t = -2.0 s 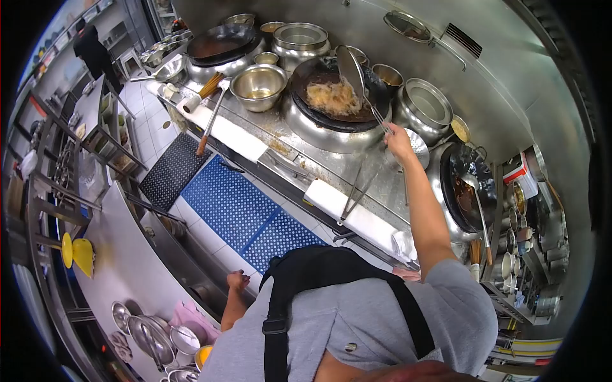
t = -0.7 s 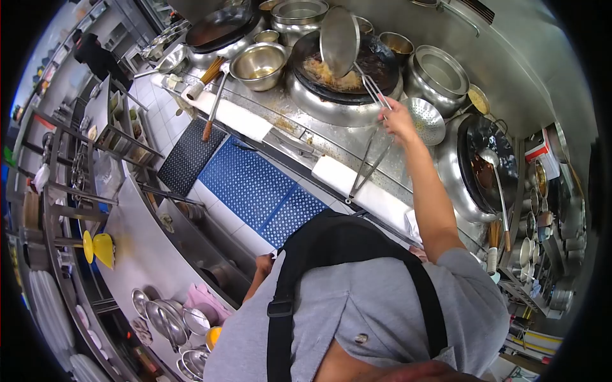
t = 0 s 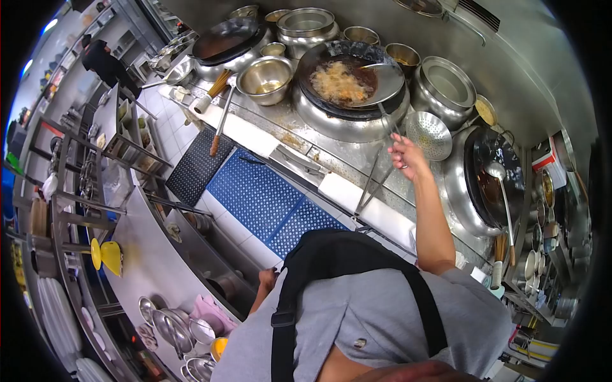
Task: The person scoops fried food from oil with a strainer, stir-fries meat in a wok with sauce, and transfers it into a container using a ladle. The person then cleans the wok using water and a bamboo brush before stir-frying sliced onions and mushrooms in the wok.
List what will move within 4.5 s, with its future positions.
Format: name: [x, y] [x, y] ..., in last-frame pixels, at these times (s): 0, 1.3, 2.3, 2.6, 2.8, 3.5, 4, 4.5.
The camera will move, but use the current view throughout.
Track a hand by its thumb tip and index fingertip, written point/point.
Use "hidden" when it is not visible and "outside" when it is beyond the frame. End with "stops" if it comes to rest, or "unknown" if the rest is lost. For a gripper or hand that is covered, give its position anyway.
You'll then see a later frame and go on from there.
wire mesh strainer: [373, 86] [388, 77] [460, 107] [422, 65] [403, 56] [335, 71] [352, 5] [342, 6]
left hand: [280, 271]/[276, 268] [282, 264]/[280, 261] [283, 258]/[283, 254] [282, 255]/[285, 254] [280, 260]/[281, 256] [261, 269]/[256, 267] [255, 249]/[260, 249] [250, 260]/[249, 258]
right hand: [395, 144]/[393, 135] [406, 170]/[404, 156] [467, 207]/[471, 189] [444, 141]/[444, 128] [432, 126]/[429, 114] [358, 122]/[357, 117] [374, 59]/[375, 50] [378, 44]/[374, 35]

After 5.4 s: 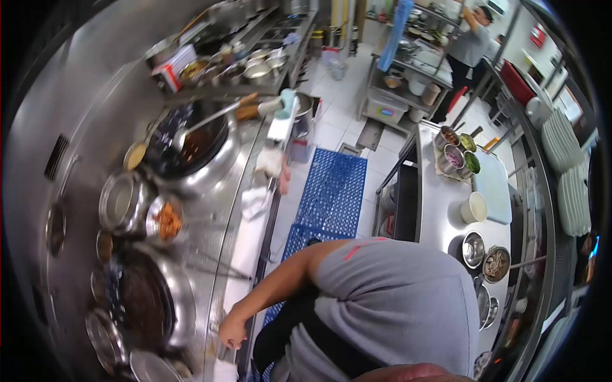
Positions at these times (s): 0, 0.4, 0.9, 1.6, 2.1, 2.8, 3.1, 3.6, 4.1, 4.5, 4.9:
long steel ladle with wooden handle: [199, 126] [199, 126] [199, 126] [199, 126] [199, 126] [199, 126] [204, 131] [198, 144] [196, 150] [196, 143] [191, 147]
pink cloth: [284, 176] [284, 176] [284, 176] [296, 179] [287, 177] hidden hidden hidden hidden hidden hidden
left hand: [267, 312]/[268, 310] [283, 237]/[284, 236] [290, 187]/[285, 192] [298, 153]/[305, 153] [295, 151]/[299, 150] [288, 180]/[293, 179] [271, 171]/[274, 173] [271, 178]/[268, 184] [296, 186]/[291, 200] [301, 191]/[303, 195] [224, 112]/[219, 113]
right hand: [239, 348]/[240, 346] [331, 185]/[333, 189] [326, 174]/[326, 175] [306, 162]/[300, 158] [301, 170]/[301, 172] [301, 126]/[299, 129] [267, 79]/[260, 77] [259, 97]/[243, 89] [248, 105]/[239, 102] [242, 109]/[240, 108] [244, 113]/[236, 108]

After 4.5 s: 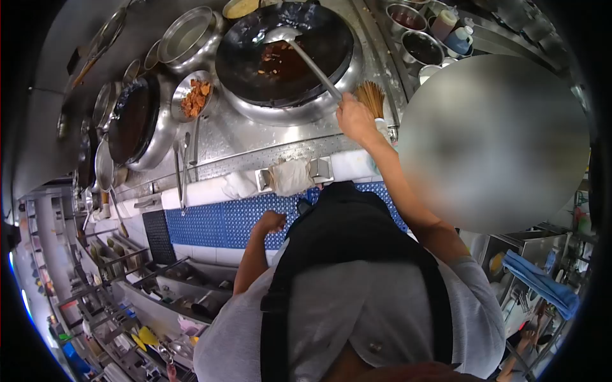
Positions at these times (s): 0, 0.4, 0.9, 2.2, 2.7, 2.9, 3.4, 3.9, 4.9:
perforated steel skimmer: [193, 97] [193, 97] [193, 97] [194, 109] [198, 128] [199, 125] [193, 114] [186, 111] [189, 109]
long steel ladle with wooden handle: [303, 55] [299, 53] [298, 56] outside [215, 9] [206, 33] [207, 65] [249, 142] [365, 137]
left hand: [286, 221]/[284, 223] [290, 100]/[288, 92] [310, 96]/[295, 104] [195, 160]/[187, 155] [195, 188]/[188, 180] [198, 185]/[189, 179] [190, 168]/[182, 164] [175, 166]/[172, 162] [356, 197]/[361, 197]
right hand: [340, 109]/[344, 102] [341, 112]/[344, 95] [351, 125]/[357, 114] [248, 23]/[250, 18] [207, 40]/[212, 29] [192, 51]/[193, 50] [190, 95]/[194, 94] [264, 195]/[265, 200] [370, 240]/[383, 211]

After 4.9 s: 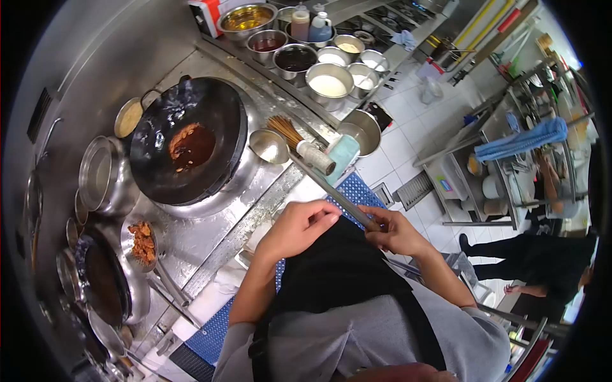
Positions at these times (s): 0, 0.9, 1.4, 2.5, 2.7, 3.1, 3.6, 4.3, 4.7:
long steel ladle with wooden handle: [300, 165] [358, 82] [356, 84] [375, 82] [358, 99] [368, 92] [373, 103] [207, 140] [200, 141]
left hand: [333, 218]/[337, 214] [323, 94]/[324, 98] [322, 94]/[323, 98] [375, 100]/[375, 100] [430, 113]/[430, 108] [424, 137]/[421, 123] [270, 241]/[269, 232] [246, 270]/[242, 257] [224, 294]/[218, 285]
right hand: [369, 238]/[360, 210] [415, 147]/[409, 125] [423, 141]/[413, 124] [418, 148]/[408, 133] [407, 162]/[400, 148] [405, 162]/[398, 149] [403, 159]/[395, 149] [264, 171]/[253, 150] [256, 166]/[244, 149]

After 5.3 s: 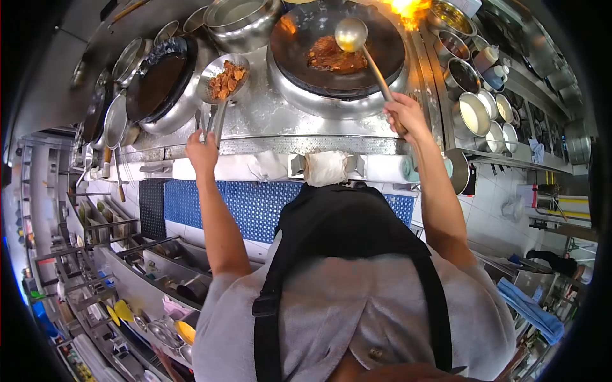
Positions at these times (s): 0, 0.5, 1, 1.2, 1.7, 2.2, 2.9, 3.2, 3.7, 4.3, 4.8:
perforated steel skimmer: [224, 80] [225, 80] [229, 68] [238, 62] [272, 43] [220, 58] [225, 78] stops
long steel ladle with wooden handle: [368, 57] [361, 66] [352, 53] [359, 65] [379, 63] [367, 60] [357, 86] [371, 70] [376, 61] stops
black two-handled wok: [338, 49] [338, 49] [338, 49] [338, 49] [338, 49] [338, 49] [337, 46] [340, 71] [340, 65] stops
left hand: [210, 132]/[200, 130] [224, 127]/[226, 128] [242, 133]/[242, 131] [251, 136]/[251, 130] [275, 119]/[270, 118] [241, 112]/[237, 113] [353, 95]/[348, 97] [364, 146]/[362, 146] [355, 143]/[353, 143] stops
right hand: [387, 107]/[386, 97] [392, 117]/[391, 105] [375, 107]/[376, 92] [395, 119]/[392, 104] [398, 138]/[401, 120] [385, 135]/[391, 115] [418, 163]/[413, 135] [425, 138]/[416, 109] [425, 134]/[422, 107] [439, 140]/[433, 111] [438, 136]/[431, 107]

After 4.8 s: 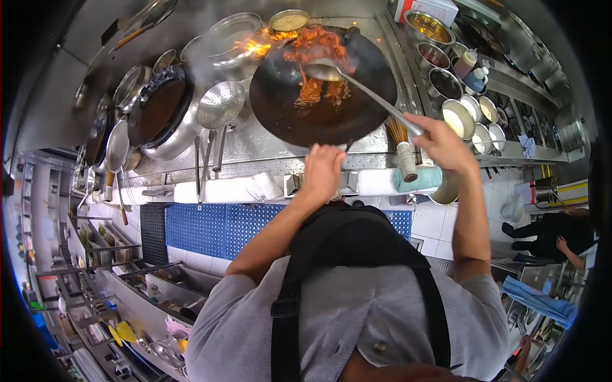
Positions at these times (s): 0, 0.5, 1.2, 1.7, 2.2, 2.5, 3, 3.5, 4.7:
long steel ladle with wooden handle: [353, 83] [362, 84] [353, 99] [411, 93] [401, 90] [366, 98] [358, 102] [353, 103] [342, 94]
black two-handled wok: [323, 88] [326, 85] [326, 72] [330, 85] [328, 86] [325, 71] stops
white cloth: [265, 187] [265, 187] [265, 187] hidden hidden hidden [274, 187] [265, 188] [319, 114]
left hand: [342, 154]/[340, 155] [342, 150]/[340, 150] [335, 114]/[332, 114] [352, 150]/[347, 151] [348, 148]/[343, 148] [336, 118]/[337, 110] [272, 190]/[259, 178] [258, 183]/[255, 177] [323, 105]/[323, 104]
right hand: [417, 141]/[408, 116] [427, 145]/[417, 122] [397, 171]/[395, 149] [431, 141]/[421, 128] [420, 155]/[417, 138] [389, 165]/[389, 147] [376, 179]/[381, 160] [371, 179]/[378, 159] [385, 147]/[382, 124]

